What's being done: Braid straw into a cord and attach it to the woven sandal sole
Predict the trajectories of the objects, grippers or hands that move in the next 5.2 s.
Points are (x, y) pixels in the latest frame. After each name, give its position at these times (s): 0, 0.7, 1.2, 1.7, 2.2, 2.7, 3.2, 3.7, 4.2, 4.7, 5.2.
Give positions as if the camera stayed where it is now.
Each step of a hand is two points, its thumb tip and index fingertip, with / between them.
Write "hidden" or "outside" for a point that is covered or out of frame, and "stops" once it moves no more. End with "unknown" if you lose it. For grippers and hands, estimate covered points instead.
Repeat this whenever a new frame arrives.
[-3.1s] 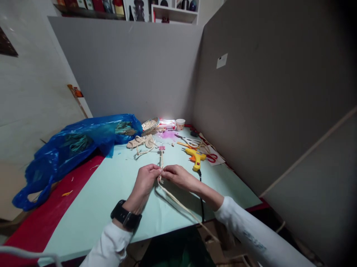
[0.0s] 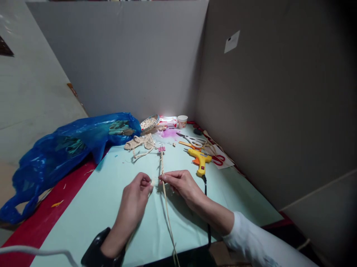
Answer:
left hand: (155, 184)/(152, 182) (168, 180)/(164, 179) (163, 181)/(157, 180) (163, 179)/(155, 181) (160, 180)/(159, 189) (164, 185)/(166, 188) (170, 179)/(169, 182) (170, 182)/(169, 188) (164, 181)/(165, 183) (160, 183)/(162, 178) (157, 187)/(161, 198)
right hand: (161, 175)/(159, 183) (161, 172)/(156, 179) (161, 177)/(159, 185) (161, 180)/(157, 188) (162, 179)/(161, 189) (162, 179)/(160, 185) (167, 180)/(164, 190) (177, 192)/(172, 195) (169, 181)/(166, 180) (162, 183)/(163, 194) (163, 183)/(165, 194)

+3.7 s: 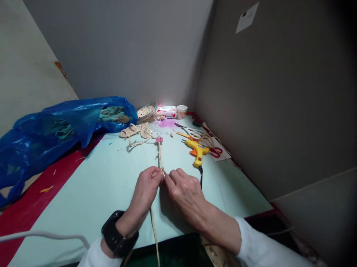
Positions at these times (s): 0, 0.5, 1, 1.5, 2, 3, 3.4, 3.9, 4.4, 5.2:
left hand: (167, 172)/(165, 178) (160, 171)/(161, 172) (156, 173)/(158, 168) (153, 177)/(156, 187) (159, 184)/(162, 187) unknown
right hand: (173, 182)/(168, 185) (166, 171)/(162, 170) (158, 172)/(158, 184) (159, 172)/(160, 183) (159, 174)/(158, 181) (171, 184)/(167, 181) (164, 207)/(156, 198) (158, 173)/(161, 189) (157, 176)/(157, 189) (161, 175)/(162, 184)

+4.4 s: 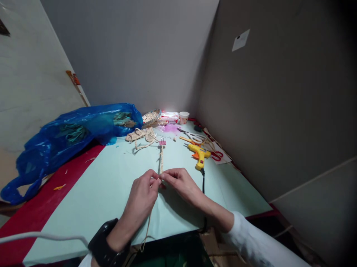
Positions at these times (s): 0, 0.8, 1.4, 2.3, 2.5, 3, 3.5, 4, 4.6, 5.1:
left hand: (161, 179)/(161, 184) (166, 178)/(167, 185) (172, 177)/(173, 177) (168, 179)/(167, 176) (166, 179)/(164, 175) (161, 180)/(162, 179) (169, 193)/(169, 204) (168, 183)/(169, 189) (170, 180)/(172, 182) (169, 180)/(168, 183)
right hand: (163, 175)/(162, 188) (166, 174)/(167, 183) (174, 181)/(171, 186) (167, 175)/(166, 185) (163, 175)/(169, 190) (164, 177)/(165, 190) (167, 179)/(169, 189) (169, 176)/(170, 188) (176, 185)/(172, 187) (167, 195)/(164, 195)

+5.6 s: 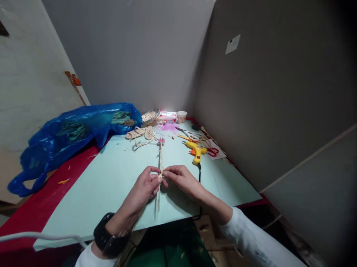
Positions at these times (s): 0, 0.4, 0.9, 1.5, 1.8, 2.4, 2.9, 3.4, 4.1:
left hand: (165, 177)/(163, 172) (158, 179)/(161, 187) (165, 184)/(166, 190) (170, 176)/(165, 183) (169, 178)/(167, 186) (168, 178)/(166, 181) (163, 181)/(162, 184) (161, 183)/(163, 187) (165, 187)/(168, 194)
right hand: (163, 173)/(165, 186) (164, 175)/(163, 180) (165, 171)/(165, 178) (175, 181)/(171, 179) (171, 189)/(170, 190) (165, 180)/(164, 178) (170, 181)/(166, 189) (163, 177)/(163, 184) (163, 175)/(164, 179)

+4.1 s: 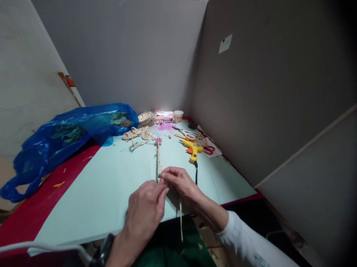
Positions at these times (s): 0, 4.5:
braided straw cord: (159, 164) (152, 156)
left hand: (162, 186)/(165, 193) (154, 166)/(153, 175)
right hand: (160, 174)/(161, 179) (157, 138)/(158, 137)

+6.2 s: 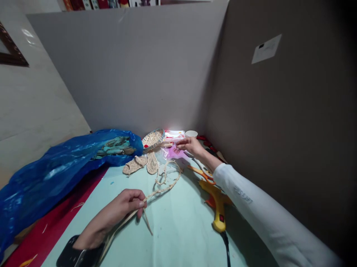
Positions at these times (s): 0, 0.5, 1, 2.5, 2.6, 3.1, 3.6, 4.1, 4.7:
braided straw cord: (166, 189) (165, 183) (169, 183) (167, 188) (168, 187) (167, 183) (166, 183) (167, 183) (170, 181)
pink binder clip: (175, 148) (174, 185) (172, 186) (173, 194) (173, 194) (172, 194) stops
left hand: (150, 202)/(146, 210) (160, 194)/(157, 201) (165, 201)/(164, 208) (161, 201)/(160, 210) (161, 201)/(160, 209) (161, 203)/(160, 212) (160, 204)/(157, 214) (159, 201)/(164, 196) (161, 201)/(165, 193)
right hand: (176, 142)/(176, 142) (176, 180)/(174, 175) (174, 183)/(173, 179) (175, 193)/(171, 191) (176, 193)/(172, 190) (174, 193)/(171, 192) (172, 194)/(173, 194) (172, 190)/(181, 182) (173, 191)/(185, 184)

